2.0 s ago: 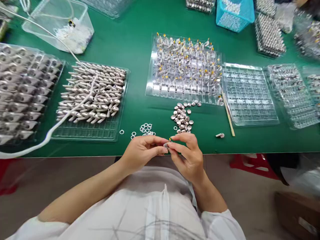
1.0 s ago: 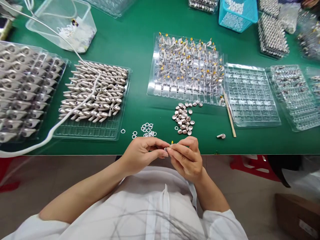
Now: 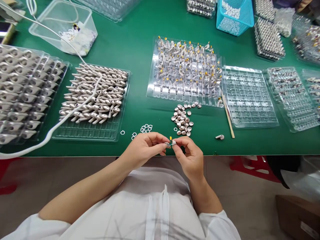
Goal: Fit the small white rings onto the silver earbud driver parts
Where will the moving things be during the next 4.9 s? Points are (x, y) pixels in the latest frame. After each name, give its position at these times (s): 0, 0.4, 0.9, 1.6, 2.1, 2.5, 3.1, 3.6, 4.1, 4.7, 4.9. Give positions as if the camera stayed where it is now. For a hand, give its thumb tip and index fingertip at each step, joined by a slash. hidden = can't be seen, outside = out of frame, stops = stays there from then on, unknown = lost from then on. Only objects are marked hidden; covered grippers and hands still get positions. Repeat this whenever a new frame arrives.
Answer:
silver earbud assembly with yellow tab: (170, 143) (170, 144) (173, 145) (173, 148) (171, 147) (170, 147) (174, 147) (172, 152) (168, 149) (171, 148) (171, 147)
left hand: (171, 146)/(170, 144) (170, 147)/(168, 146) (171, 147)/(173, 144) (169, 150)/(173, 148) (169, 151)/(170, 148) (163, 146)/(166, 146) (168, 151)/(171, 149) (171, 155)/(174, 145) (169, 148)/(171, 145) stops
right hand: (176, 146)/(174, 144) (175, 146)/(173, 144) (172, 150)/(170, 138) (172, 151)/(169, 146) (171, 150)/(167, 142) (175, 153)/(175, 144) (176, 151)/(176, 146) (173, 153)/(176, 145) (182, 150)/(180, 143) (177, 152)/(175, 150) (176, 154)/(174, 151)

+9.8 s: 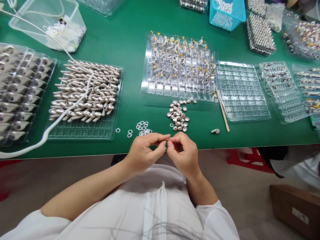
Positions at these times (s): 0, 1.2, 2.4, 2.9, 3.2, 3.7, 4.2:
silver earbud assembly with yellow tab: (166, 145) (168, 138) (169, 144) (169, 146) (168, 148) (171, 145) (169, 146)
left hand: (165, 142)/(171, 139) (169, 135)/(171, 131) (171, 144)/(172, 145) (172, 146)/(170, 149) (171, 146)/(168, 151) (167, 149)/(173, 144) (165, 149)/(171, 147)
right hand: (170, 143)/(170, 145) (169, 145)/(170, 142) (174, 146)/(171, 142) (173, 149)/(168, 143) (171, 152)/(169, 146) (171, 145)/(171, 144) (173, 150)/(170, 145)

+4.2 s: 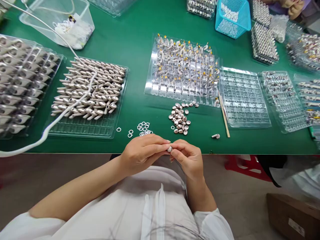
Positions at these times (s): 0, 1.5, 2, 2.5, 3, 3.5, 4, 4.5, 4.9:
right hand: (173, 153)/(170, 147) (171, 155)/(172, 148) (171, 154)/(170, 148) (171, 155)/(170, 148) (171, 156)/(169, 149) (170, 156)/(168, 153) (169, 154)/(166, 148) (170, 152)/(164, 146) (169, 153)/(165, 141)

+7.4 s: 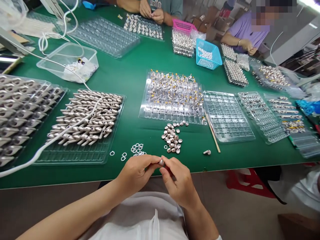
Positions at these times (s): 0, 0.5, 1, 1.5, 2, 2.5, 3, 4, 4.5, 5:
silver earbud assembly with yellow tab: (162, 162) (156, 165) (110, 167) (92, 145) (96, 144) (98, 142) (95, 139) hidden hidden hidden
silver earbud assembly with yellow tab: (204, 121) (204, 121) (204, 121) (204, 121) (204, 121) (204, 121) (204, 121) (206, 122) (201, 121) (197, 130)
left hand: (160, 163)/(162, 164) (158, 169)/(159, 160) (111, 167)/(114, 166) (87, 149)/(94, 145) (94, 145)/(95, 145) (96, 143)/(95, 144) (101, 146)/(96, 144) unknown
right hand: (164, 171)/(160, 159) (169, 169)/(162, 162) (165, 167)/(160, 159) (165, 166)/(159, 160) (165, 167)/(158, 160) (164, 167)/(158, 162) (163, 166)/(157, 162) (211, 123)/(210, 126) (201, 120)/(205, 122) (200, 129)/(197, 128)

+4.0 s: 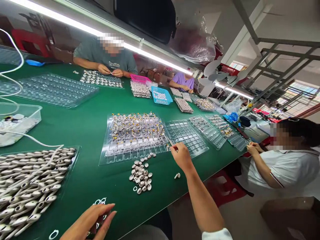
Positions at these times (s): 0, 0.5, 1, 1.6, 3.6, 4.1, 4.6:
silver earbud assembly with yellow tab: (169, 147) (166, 148) (161, 158) (131, 212) (127, 229) (125, 235) outside
right hand: (172, 148)/(172, 150) (165, 148)/(169, 148) (162, 156)/(161, 156) (137, 211)/(134, 208) outside/(125, 226) unknown

